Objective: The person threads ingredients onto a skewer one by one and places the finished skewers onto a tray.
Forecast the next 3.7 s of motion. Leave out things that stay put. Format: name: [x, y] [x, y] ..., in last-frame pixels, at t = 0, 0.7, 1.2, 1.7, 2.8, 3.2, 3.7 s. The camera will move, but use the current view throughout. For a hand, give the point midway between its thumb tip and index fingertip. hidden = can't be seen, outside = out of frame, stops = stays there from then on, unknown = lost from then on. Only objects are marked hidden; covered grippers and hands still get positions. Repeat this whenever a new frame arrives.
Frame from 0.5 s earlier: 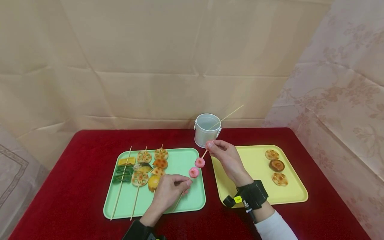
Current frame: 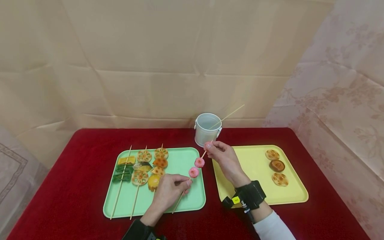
bamboo skewer: [192, 176] [192, 174] [189, 177] [177, 181] [174, 182] stops
pink meatball: [208, 146] [202, 150] [198, 150] [181, 155] [175, 158] stops
pink meatball: [200, 163] [198, 160] [194, 159] [179, 163] [175, 166] stops
pink meatball: [194, 172] [193, 171] [190, 170] [177, 173] [174, 176] stops
left hand: [193, 182] [192, 180] [190, 180] [175, 187] [172, 188] [174, 179] [174, 153]

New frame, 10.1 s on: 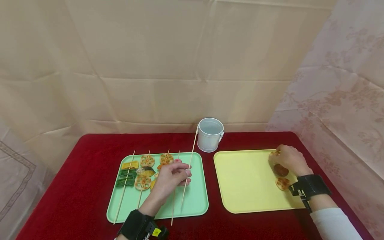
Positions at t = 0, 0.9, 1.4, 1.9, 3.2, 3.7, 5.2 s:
bamboo skewer: [190, 167] [190, 169] [193, 171] [197, 179] [199, 179] [203, 170] [198, 169]
lotus root slice: [276, 153] [253, 146] [238, 143] [229, 139] [219, 144] [213, 151] [200, 165]
left hand: [191, 170] [192, 171] [193, 174] [199, 182] [200, 183] [201, 178] [199, 174]
right hand: [274, 157] [250, 147] [239, 142] [232, 136] [221, 141] [216, 148] [219, 156]

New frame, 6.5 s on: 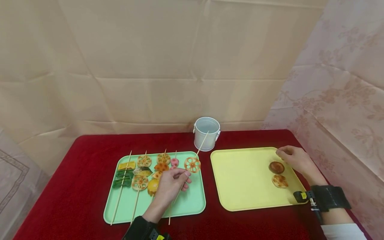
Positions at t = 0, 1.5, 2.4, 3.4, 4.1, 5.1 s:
bamboo skewer: [190, 169] [190, 168] [191, 169] [197, 178] stops
lotus root slice: [192, 165] [192, 164] [193, 165] [200, 173] stops
brown mushroom cap: [277, 167] [273, 157] [247, 140] [226, 141] [222, 142] [219, 144]
left hand: [191, 173] [192, 173] [192, 174] [197, 181] stops
right hand: [277, 152] [273, 155] [246, 136] [227, 138] [224, 139] [221, 141]

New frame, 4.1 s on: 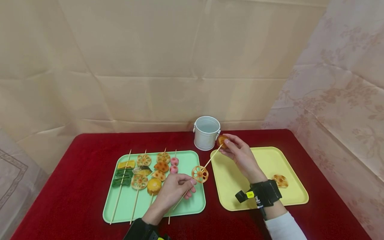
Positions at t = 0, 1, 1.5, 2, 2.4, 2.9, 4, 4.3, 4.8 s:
bamboo skewer: [197, 179] [197, 178] [197, 177] [197, 169] [197, 169] [197, 169] [197, 169] [194, 171] [192, 170]
lotus root slice: [200, 174] [200, 174] [199, 172] [197, 169] [196, 169] [196, 169] [197, 170] [194, 169] [193, 168]
brown mushroom cap: [223, 142] [219, 144] [216, 147] [204, 156] [203, 156] [203, 156] [203, 157] [200, 156] [198, 155]
left hand: [198, 182] [197, 182] [197, 181] [196, 177] [195, 178] [195, 177] [195, 178] [193, 178] [192, 176]
right hand: [225, 138] [221, 141] [217, 145] [205, 153] [203, 154] [203, 154] [211, 151] [228, 150] [258, 155]

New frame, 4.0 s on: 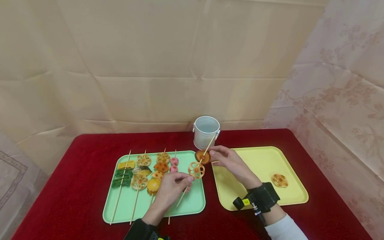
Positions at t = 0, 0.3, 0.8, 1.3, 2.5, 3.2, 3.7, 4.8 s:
bamboo skewer: [197, 169] [193, 171] [192, 170] [190, 170] [189, 170] [189, 170] [190, 170] [195, 177]
brown mushroom cap: [202, 157] [200, 156] [198, 155] [196, 154] [195, 154] [195, 154] [195, 154] [204, 161]
lotus root slice: [280, 180] [280, 180] [280, 180] [280, 180] [279, 181] [272, 175] [255, 158] [229, 143]
right hand: [211, 151] [227, 149] [258, 155] [276, 168] [277, 179] [271, 171] [255, 154] [231, 138]

